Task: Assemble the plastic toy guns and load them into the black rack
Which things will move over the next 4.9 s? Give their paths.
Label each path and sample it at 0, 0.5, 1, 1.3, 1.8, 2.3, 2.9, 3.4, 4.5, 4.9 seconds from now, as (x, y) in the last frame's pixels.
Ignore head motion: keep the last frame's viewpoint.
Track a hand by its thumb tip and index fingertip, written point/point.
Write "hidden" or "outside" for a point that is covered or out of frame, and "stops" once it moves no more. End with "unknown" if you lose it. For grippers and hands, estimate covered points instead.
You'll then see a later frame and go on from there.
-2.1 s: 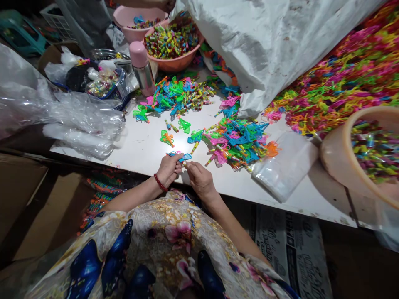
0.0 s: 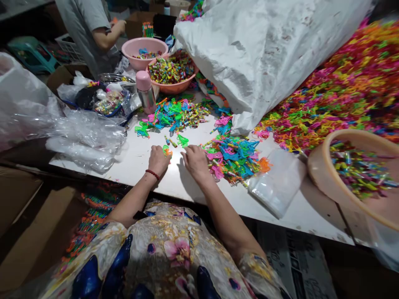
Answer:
green and orange toy gun: (166, 151) (163, 160) (161, 166) (164, 168) (172, 169) (173, 169) (184, 188) (181, 191) (176, 189) (206, 163)
small yellow foil-wrapped tube: (173, 143) (176, 147) (189, 169) (182, 177) (191, 176) (186, 177) (188, 178) (186, 181) (186, 183) hidden
left hand: (169, 154)/(164, 150) (162, 165)/(161, 159) (168, 163)/(161, 159) (170, 164)/(167, 163) (176, 174)/(173, 167) (176, 168)/(172, 169) (183, 181)/(181, 183) (183, 183)/(180, 185) (181, 185)/(176, 186) (177, 158)/(179, 167)
right hand: (183, 152)/(183, 150) (180, 150)/(179, 148) (188, 172)/(186, 167) (180, 180)/(177, 173) (184, 175)/(183, 171) (185, 178)/(182, 175) (187, 180)/(181, 175) (184, 182)/(181, 178) (182, 186)/(179, 187) (216, 165)/(211, 160)

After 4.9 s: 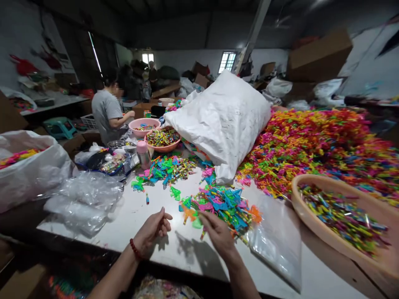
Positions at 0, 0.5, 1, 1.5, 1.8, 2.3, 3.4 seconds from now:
small blue-tipped foil-wrapped tube: (147, 199) (147, 199) hidden hidden hidden (140, 193) (140, 191)
left hand: (167, 212)/(170, 223) (153, 205)/(153, 197) (154, 205)/(151, 197) unknown
right hand: (202, 218)/(198, 213) (178, 244)/(172, 237) (172, 246)/(165, 241) (149, 229)/(145, 210) (148, 246)/(144, 247) (153, 249)/(151, 252) (152, 246)/(148, 246)

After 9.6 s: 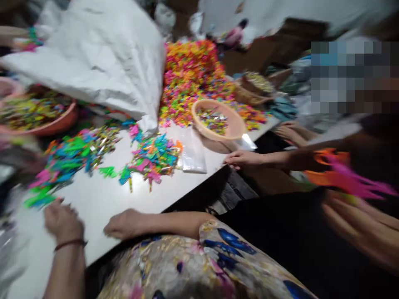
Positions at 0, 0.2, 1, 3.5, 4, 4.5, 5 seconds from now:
blue and green toy gun: (125, 176) (125, 176) (121, 186) (124, 178) (122, 188) (120, 193) (115, 193)
right hand: (107, 238)/(107, 237) (110, 229)/(109, 228) (118, 198)/(121, 197) unknown

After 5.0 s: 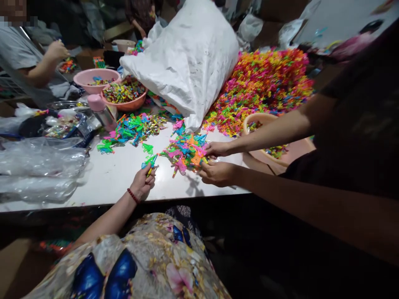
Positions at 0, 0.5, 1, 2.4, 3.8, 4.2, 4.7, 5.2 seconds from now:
blue and green toy gun: (150, 164) (146, 165) (119, 165) (99, 162) stops
pink and orange toy gun: (199, 155) (199, 155) (199, 155) (155, 154) (127, 156) (122, 161) (133, 147) (130, 148)
black plastic rack: hidden hidden (161, 196) (133, 178) (127, 172) (127, 172) (145, 178) (145, 180)
left hand: (151, 162)/(154, 170) (148, 165)/(152, 167) (122, 165)/(127, 166) (130, 180)/(125, 170) (133, 155)/(141, 159) (118, 161)/(126, 161) (145, 178)/(143, 164) (143, 178)/(144, 166)
right hand: (206, 178)/(207, 180) (198, 187)/(198, 189) (167, 199)/(164, 197) (156, 161)/(158, 164) unknown

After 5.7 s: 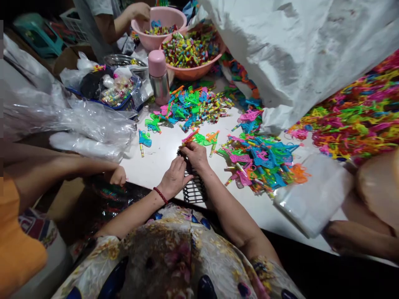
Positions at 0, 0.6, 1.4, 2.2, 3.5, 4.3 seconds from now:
pink and orange toy gun: (190, 137) (187, 138) (208, 137) hidden (177, 145) (182, 145)
black plastic rack: (193, 179) (193, 179) (189, 172) (193, 178) (190, 187) (185, 179)
left hand: (191, 175)/(189, 162) (190, 175)/(189, 166) (191, 171)/(181, 158) (197, 172)/(204, 162) (184, 179)/(190, 173) (181, 147)/(179, 150)
right hand: (181, 146)/(182, 150) (179, 147)/(181, 150) (191, 143)/(192, 144) unknown

